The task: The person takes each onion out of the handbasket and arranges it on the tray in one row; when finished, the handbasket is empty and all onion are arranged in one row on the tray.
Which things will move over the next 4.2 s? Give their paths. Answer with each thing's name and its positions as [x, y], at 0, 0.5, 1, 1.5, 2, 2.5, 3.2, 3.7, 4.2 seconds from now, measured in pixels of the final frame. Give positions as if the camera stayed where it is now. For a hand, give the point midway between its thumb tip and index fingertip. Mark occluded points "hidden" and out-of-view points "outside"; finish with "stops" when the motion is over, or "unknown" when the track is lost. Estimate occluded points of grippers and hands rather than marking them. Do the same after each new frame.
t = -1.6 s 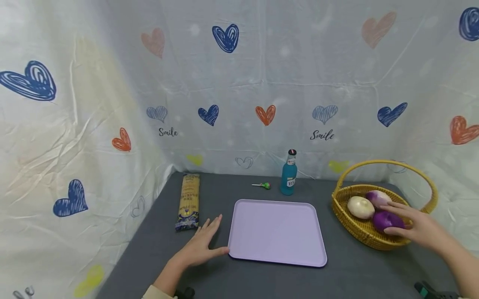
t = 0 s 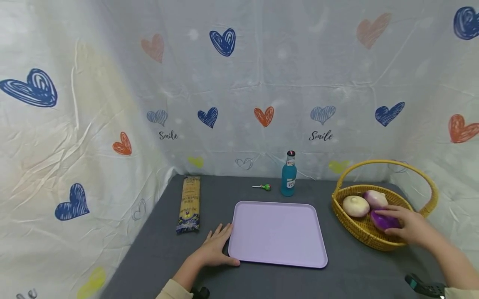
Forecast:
dark purple onion: [385, 219] [385, 217] [380, 213] [377, 211] [373, 210] [368, 209] [357, 207] [350, 206] [342, 206]
right hand: [380, 224] [379, 220] [375, 218] [373, 216] [370, 216] [364, 215] [354, 214] [346, 212] [337, 211]

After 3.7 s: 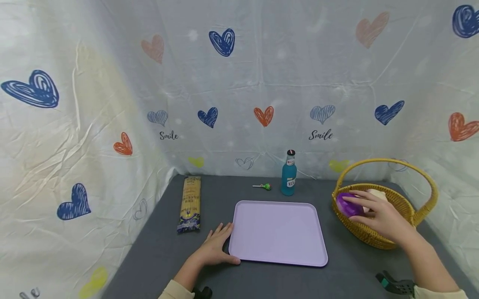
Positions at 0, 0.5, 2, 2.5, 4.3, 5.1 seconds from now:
dark purple onion: [350, 204] [341, 204] [318, 205] [310, 205] [282, 208] [265, 211]
right hand: [346, 210] [337, 210] [314, 211] [307, 210] [279, 214] [261, 216]

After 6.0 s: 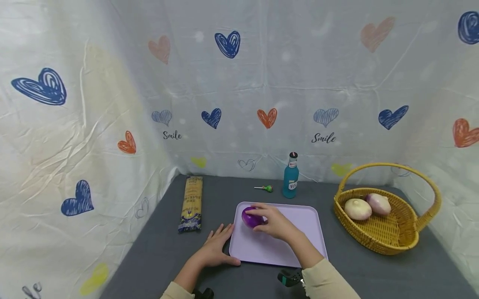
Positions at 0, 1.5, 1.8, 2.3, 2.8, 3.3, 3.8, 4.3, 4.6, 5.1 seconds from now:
dark purple onion: [253, 217] [244, 225] stops
right hand: [248, 221] [245, 224] [249, 218] [258, 210] [268, 205] [277, 203] [285, 203] [296, 203] [304, 203] [318, 201]

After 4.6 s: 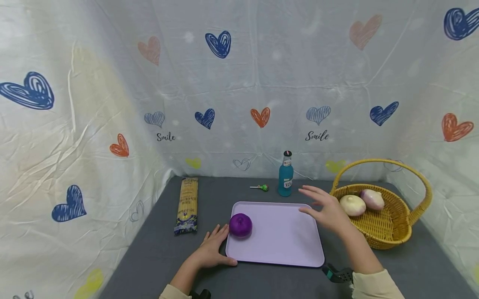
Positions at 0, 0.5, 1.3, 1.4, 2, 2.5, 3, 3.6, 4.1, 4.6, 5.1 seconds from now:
right hand: [298, 201] [312, 199] [339, 196] [343, 195] [364, 197] [368, 200] [368, 199] [367, 202] [368, 199] [369, 195] [367, 192]

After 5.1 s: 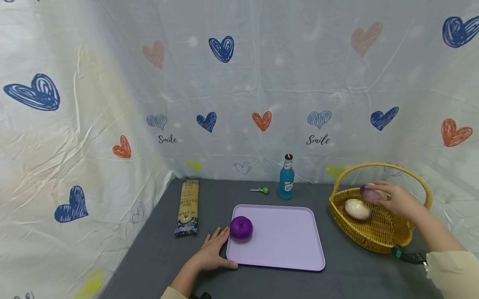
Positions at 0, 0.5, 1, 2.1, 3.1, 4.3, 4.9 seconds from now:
purple and white onion: [372, 194] [367, 194] [359, 196] [338, 201] [316, 205] [290, 213] [281, 217]
right hand: [368, 195] [364, 195] [357, 199] [336, 204] [315, 209] [290, 216] [280, 221]

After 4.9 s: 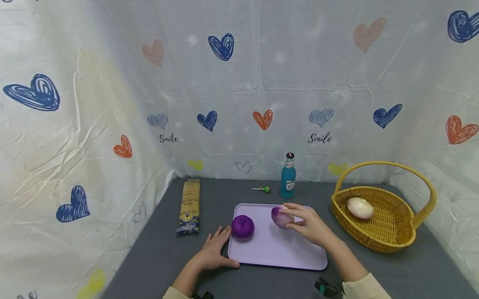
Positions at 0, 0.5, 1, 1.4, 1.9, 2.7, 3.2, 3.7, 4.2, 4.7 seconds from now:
purple and white onion: [282, 217] [277, 221] [272, 225] [270, 228] stops
right hand: [282, 220] [275, 224] [270, 226] [268, 224] [270, 222] [272, 220] [279, 215] [291, 209] [306, 204] [324, 201]

